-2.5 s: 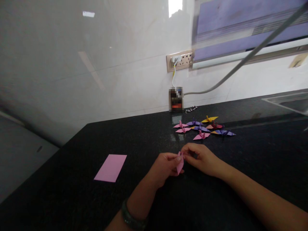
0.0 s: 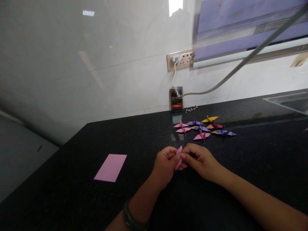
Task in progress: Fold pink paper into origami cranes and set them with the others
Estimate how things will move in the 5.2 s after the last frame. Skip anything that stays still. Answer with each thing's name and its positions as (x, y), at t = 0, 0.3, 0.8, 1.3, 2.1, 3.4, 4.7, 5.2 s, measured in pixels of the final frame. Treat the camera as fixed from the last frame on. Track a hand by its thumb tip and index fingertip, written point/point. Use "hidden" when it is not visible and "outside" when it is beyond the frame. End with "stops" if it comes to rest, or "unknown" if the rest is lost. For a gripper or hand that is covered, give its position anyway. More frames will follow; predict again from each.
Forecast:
pink origami crane: (179, 158) (180, 158) (181, 154) (184, 159) (181, 155) (181, 153) (184, 152) (188, 149)
left hand: (183, 154)/(182, 155) (182, 153)/(181, 155) (181, 155)/(175, 148) (182, 158)/(183, 169) (178, 153)/(183, 161) (175, 150)/(182, 159) (176, 152)/(179, 160) (167, 146)/(170, 153)
right hand: (183, 155)/(184, 160) (184, 155)/(190, 162) (184, 152)/(185, 155) (184, 161)/(186, 165) (184, 154)/(187, 162) (184, 153)/(182, 156) (188, 148)/(190, 156) (190, 147)/(194, 154)

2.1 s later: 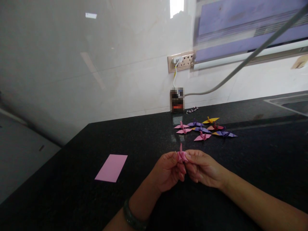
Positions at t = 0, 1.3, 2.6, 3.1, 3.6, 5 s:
pink origami crane: (181, 156) (182, 154) (184, 153) (188, 150) (183, 155) (184, 157)
left hand: (178, 154)/(183, 162) (176, 151)/(182, 160) (177, 153)/(180, 161) (167, 146)/(170, 153) (179, 154)/(183, 163) (180, 153)/(183, 163)
right hand: (185, 155)/(187, 163) (184, 154)/(182, 157) (188, 149)/(191, 157) (190, 148)/(195, 155) (188, 151)/(191, 160) (186, 151)/(189, 161)

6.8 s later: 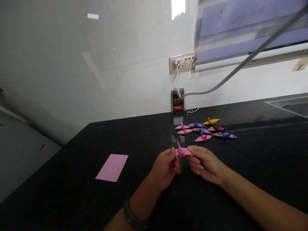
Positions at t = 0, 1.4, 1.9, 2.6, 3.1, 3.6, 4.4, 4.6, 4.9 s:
pink origami crane: (181, 151) (183, 155) (184, 154) (184, 154) (184, 153) (182, 150) (179, 149) (181, 159) (180, 168)
left hand: (175, 149)/(178, 159) (180, 154)/(182, 161) (177, 152)/(180, 161) (179, 154)/(181, 163) (176, 152)/(179, 161) (170, 146)/(174, 157) (170, 146)/(168, 154) (172, 150)/(170, 156) (176, 156)/(174, 162)
right hand: (188, 148)/(193, 156) (188, 153)/(191, 160) (188, 152)/(190, 158) (188, 153)/(188, 157) (189, 151)/(191, 156) (189, 147)/(193, 156) (190, 143)/(193, 155) (192, 142)/(189, 143) (187, 163)/(182, 160)

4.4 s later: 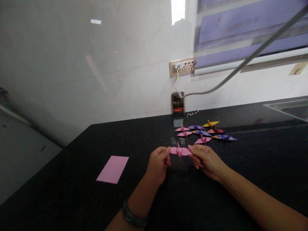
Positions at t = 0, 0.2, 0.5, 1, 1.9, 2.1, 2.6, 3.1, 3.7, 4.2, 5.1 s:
pink origami crane: (180, 151) (181, 161) (180, 170) (190, 143) (186, 140) stops
pink paper sheet: (113, 169) (113, 169) (113, 169) (113, 169) (113, 169) (113, 169) (113, 169) (114, 175) (134, 212) (181, 164) (173, 151)
left hand: (170, 148)/(169, 156) (173, 151)/(171, 158) (176, 158)/(174, 163) (164, 147)/(167, 152) (161, 149)/(164, 154) (161, 149)/(164, 153) (162, 149)/(163, 152) (119, 204)/(114, 179) outside (172, 184)/(184, 175) (168, 143)/(171, 141)
right hand: (190, 146)/(193, 157) (192, 145)/(189, 145) (187, 165)/(183, 162) (195, 142)/(197, 145) (184, 140)/(188, 144) (176, 152)/(182, 158) (173, 170)/(180, 175) (177, 177)/(182, 182) (179, 181)/(186, 184) (189, 155)/(182, 154) (190, 151)/(183, 139)

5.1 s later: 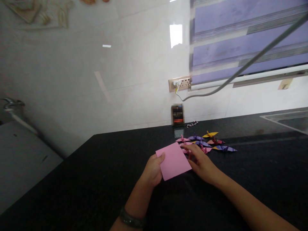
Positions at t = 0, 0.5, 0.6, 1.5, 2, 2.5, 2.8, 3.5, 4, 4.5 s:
pink paper sheet: (173, 161) (173, 158) (176, 157) (182, 164) stops
left hand: (167, 153)/(171, 150) (169, 155)/(174, 150) (170, 155)/(176, 151) (179, 161)/(180, 160) (178, 160)/(181, 160) (179, 161)/(181, 161) (179, 161)/(181, 161) (177, 160)/(179, 161) stops
right hand: (188, 160)/(182, 148) (186, 165)/(182, 165) (186, 161)/(185, 160) (189, 159)/(189, 160) (190, 159)/(193, 166) stops

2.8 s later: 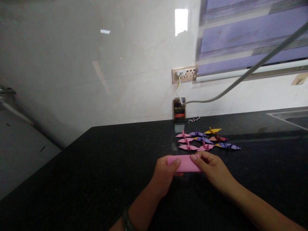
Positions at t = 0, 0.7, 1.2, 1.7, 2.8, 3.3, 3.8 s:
pink paper sheet: (184, 164) (184, 164) (184, 164) (185, 165) (185, 167) (191, 170) (187, 164)
left hand: (180, 160)/(183, 159) (178, 159)/(180, 159) (178, 159)/(180, 159) (179, 160)/(178, 158) (180, 161)/(182, 161) (186, 168)/(187, 172) (184, 162)/(184, 166)
right hand: (193, 157)/(196, 165) (193, 158)/(194, 165) (193, 158)/(195, 166) (193, 158)/(195, 166) (195, 158)/(193, 164) (195, 158)/(193, 156) (189, 165)/(188, 167)

